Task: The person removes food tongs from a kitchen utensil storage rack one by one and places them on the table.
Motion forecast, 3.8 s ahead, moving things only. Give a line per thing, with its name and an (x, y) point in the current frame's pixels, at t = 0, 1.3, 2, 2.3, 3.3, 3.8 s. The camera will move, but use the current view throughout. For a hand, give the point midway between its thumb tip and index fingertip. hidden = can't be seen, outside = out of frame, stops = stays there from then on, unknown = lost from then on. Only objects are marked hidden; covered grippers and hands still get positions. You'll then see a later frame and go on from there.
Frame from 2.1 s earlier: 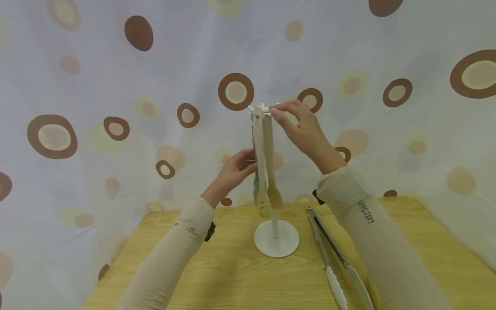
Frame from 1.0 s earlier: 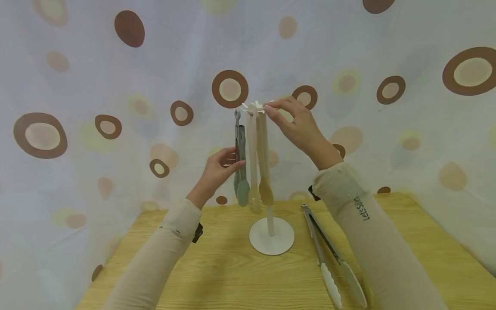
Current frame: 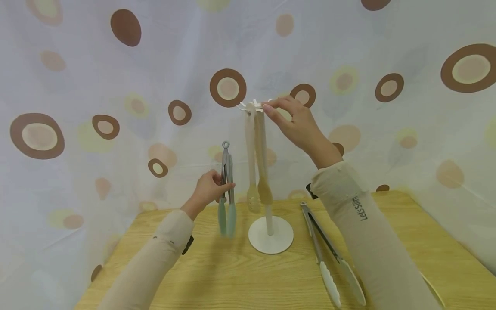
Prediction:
metal tongs with mint green tips: (227, 186) (230, 227) (229, 237) (229, 240) (230, 245) (230, 246)
left hand: (235, 183) (238, 219) (239, 229) stops

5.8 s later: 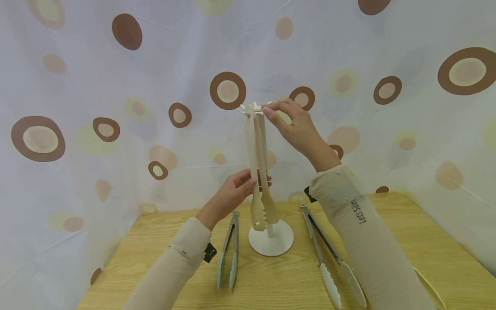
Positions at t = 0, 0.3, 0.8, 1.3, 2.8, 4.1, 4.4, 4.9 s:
beige plastic tongs: (257, 168) (255, 167) (253, 166) (251, 165) (219, 173) (204, 218) (202, 227) (201, 237)
left hand: (268, 176) (266, 174) (263, 175) (261, 176) (231, 177) (213, 213) (211, 222) (211, 232)

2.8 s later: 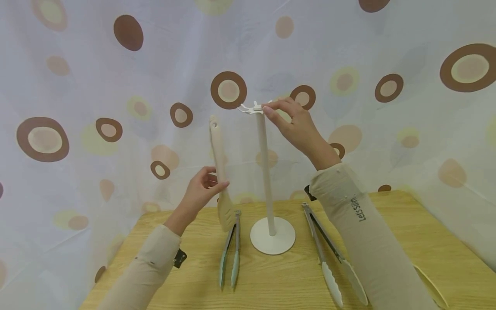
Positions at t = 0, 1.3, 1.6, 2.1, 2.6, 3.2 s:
beige plastic tongs: (221, 172) (206, 217) (204, 226) (203, 236) (204, 244) (204, 247)
left hand: (232, 176) (215, 212) (213, 221) (213, 230) (213, 237) (215, 239)

